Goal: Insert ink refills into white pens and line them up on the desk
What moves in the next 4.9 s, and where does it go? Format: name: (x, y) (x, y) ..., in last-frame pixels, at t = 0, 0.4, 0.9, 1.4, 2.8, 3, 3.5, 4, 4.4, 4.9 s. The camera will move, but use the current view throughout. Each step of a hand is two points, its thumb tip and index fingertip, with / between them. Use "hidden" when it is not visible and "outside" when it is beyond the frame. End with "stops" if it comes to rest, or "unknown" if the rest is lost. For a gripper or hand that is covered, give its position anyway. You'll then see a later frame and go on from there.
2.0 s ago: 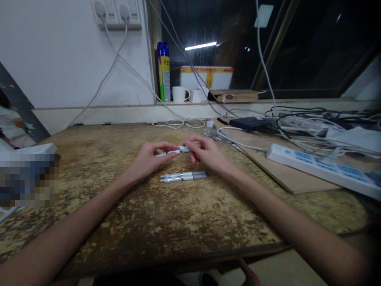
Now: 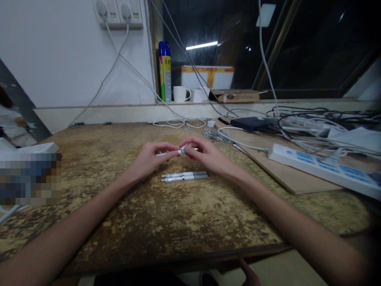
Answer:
white pen with grey grip: (178, 151) (177, 149) (170, 144) (181, 145) (199, 134) (199, 134) (199, 133) (199, 134) (198, 136) (200, 133)
left hand: (180, 154)/(182, 153) (180, 150)/(181, 149) (175, 145)/(175, 144) (180, 151)/(177, 164) (167, 140)/(174, 149) (161, 139)/(169, 148) (160, 142)/(164, 153) (162, 145)/(166, 156) stops
right hand: (184, 149)/(179, 149) (186, 143)/(181, 145) (184, 145)/(180, 145) (181, 144)/(177, 143) (226, 108)/(203, 124) (222, 111)/(200, 123) (222, 112)/(200, 121) (223, 111)/(198, 121) (218, 113)/(201, 121) (220, 112)/(202, 118)

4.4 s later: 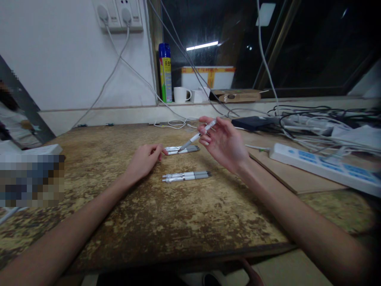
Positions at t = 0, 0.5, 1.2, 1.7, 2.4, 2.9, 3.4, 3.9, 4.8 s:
white pen with grey grip: (198, 136) (200, 134) (199, 133) (204, 126) (183, 152) (181, 159) (183, 168) stops
left hand: (163, 146)/(167, 157) (164, 146)/(167, 157) (164, 146)/(168, 157) (166, 142)/(172, 147) (180, 151)/(179, 149) (170, 160)/(170, 161) (170, 171)/(172, 170) (172, 165)/(175, 169) (162, 156)/(166, 155)
right hand: (218, 114)/(201, 121) (220, 113)/(202, 118) (219, 113)/(202, 118) (210, 117)/(209, 116) (185, 147)/(184, 154) (191, 161)/(191, 163) (193, 169)/(193, 171) (196, 151)/(200, 161) (197, 153)/(195, 152)

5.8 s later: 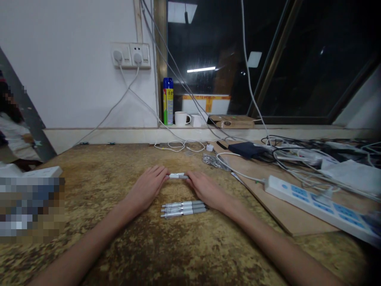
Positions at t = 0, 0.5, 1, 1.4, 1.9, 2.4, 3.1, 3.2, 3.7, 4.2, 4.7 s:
white pen barrel: (172, 176) (175, 182) (173, 184) (174, 187) (176, 184) (177, 187) (178, 188) (177, 187) (177, 186) (177, 188) (174, 186)
grey pen grip section: (186, 176) (187, 181) (187, 181) (188, 181) (190, 180) (191, 185) (192, 185) (192, 184) (193, 181) (194, 182) (197, 174)
left hand: (170, 178)/(170, 180) (173, 185)/(173, 184) (173, 184)/(174, 189) (175, 184)/(175, 194) (176, 184)/(173, 193) (179, 188)/(174, 195) (178, 188)/(174, 197) (178, 187)/(174, 197) (177, 185)/(172, 198) (178, 185)/(172, 202) (177, 187)/(180, 186)
right hand: (187, 181)/(186, 182) (189, 183)/(187, 188) (196, 184)/(192, 188) (198, 184)/(193, 188) (190, 185)/(188, 182) (188, 188)/(185, 186) (187, 188)/(185, 188) (186, 189)/(184, 186) (189, 187)/(189, 182) (190, 188)/(190, 185) (193, 180)/(191, 177)

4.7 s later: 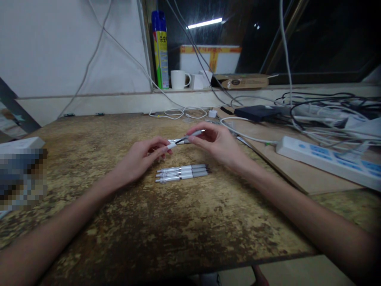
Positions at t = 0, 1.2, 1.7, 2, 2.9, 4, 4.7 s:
white pen barrel: (166, 149) (156, 144) (155, 144) (155, 143) (156, 143) (153, 141) (148, 140)
grey pen grip section: (194, 135) (197, 134) (189, 136) (188, 136) (202, 125) hidden hidden
thin black ink refill: (180, 141) (173, 141) (174, 141) (173, 141) (174, 142) (176, 139) (182, 133)
left hand: (170, 148)/(174, 150) (161, 146)/(170, 142) (159, 147)/(170, 141) (159, 146)/(169, 142) (160, 147)/(171, 143) (159, 143)/(166, 135) (154, 142)/(160, 136)
right hand: (188, 140)/(187, 137) (192, 146)/(187, 146) (182, 151)/(182, 151) (182, 150)/(182, 152) (193, 141)/(191, 143) (190, 139)/(189, 141) (195, 134)/(196, 132)

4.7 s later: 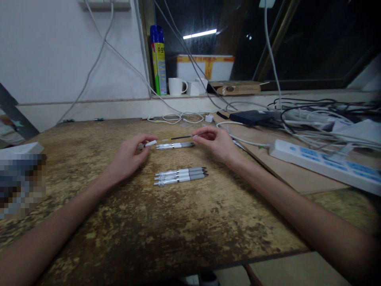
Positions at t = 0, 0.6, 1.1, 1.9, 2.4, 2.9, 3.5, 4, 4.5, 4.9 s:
white pen barrel: (147, 145) (149, 146) (150, 146) (150, 144) (151, 146) (158, 151) (158, 151) (155, 148) (154, 147) (157, 150)
grey pen grip section: hidden hidden hidden hidden hidden hidden hidden (195, 136) (195, 136) (188, 140)
thin black ink refill: (179, 137) (178, 138) (180, 136) (178, 139) (178, 141) (176, 145) stops
left hand: (153, 147)/(158, 141) (155, 148)/(161, 142) (155, 148)/(162, 143) (157, 145)/(160, 142) (159, 146)/(163, 144) (166, 153)/(169, 146) (165, 153)/(169, 146) (164, 150)/(166, 143) (164, 149)/(165, 143) (167, 152)/(169, 146)
right hand: (192, 139)/(193, 136) (192, 137)/(193, 137) (196, 130)/(196, 144) (194, 133)/(196, 145) (193, 135)/(194, 146) (185, 143)/(184, 145) (185, 142)/(184, 146) (194, 134)/(191, 132) (192, 134)/(190, 134) (185, 142)/(181, 140)

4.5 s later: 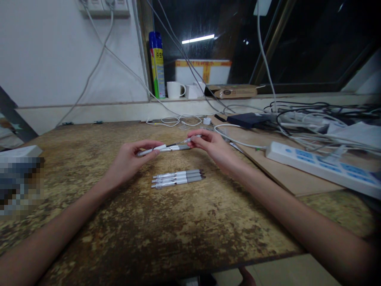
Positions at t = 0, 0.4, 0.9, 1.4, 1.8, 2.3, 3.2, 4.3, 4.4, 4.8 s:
white pen barrel: (152, 150) (155, 152) (156, 154) (159, 155) (159, 156) (160, 156) (161, 156) (158, 154) (155, 153) (155, 153)
grey pen grip section: (192, 139) (186, 143) (181, 148) (181, 151) (181, 152) (181, 153) (181, 153) (180, 151) (177, 148) (178, 148)
left hand: (162, 152)/(163, 146) (164, 155)/(167, 149) (166, 156)/(170, 150) (167, 158)/(172, 152) (168, 159)/(172, 152) (169, 160)/(172, 152) (169, 159)/(173, 153) (166, 156)/(170, 152) (163, 153)/(167, 150) (164, 154)/(167, 148)
right hand: (190, 137)/(187, 137) (183, 145)/(179, 142) (178, 149)/(175, 148) (179, 149)/(175, 150) (179, 149)/(174, 150) (179, 148)/(174, 153) (180, 148)/(175, 153) (181, 143)/(178, 150) (184, 142)/(183, 150) (184, 143)/(192, 158)

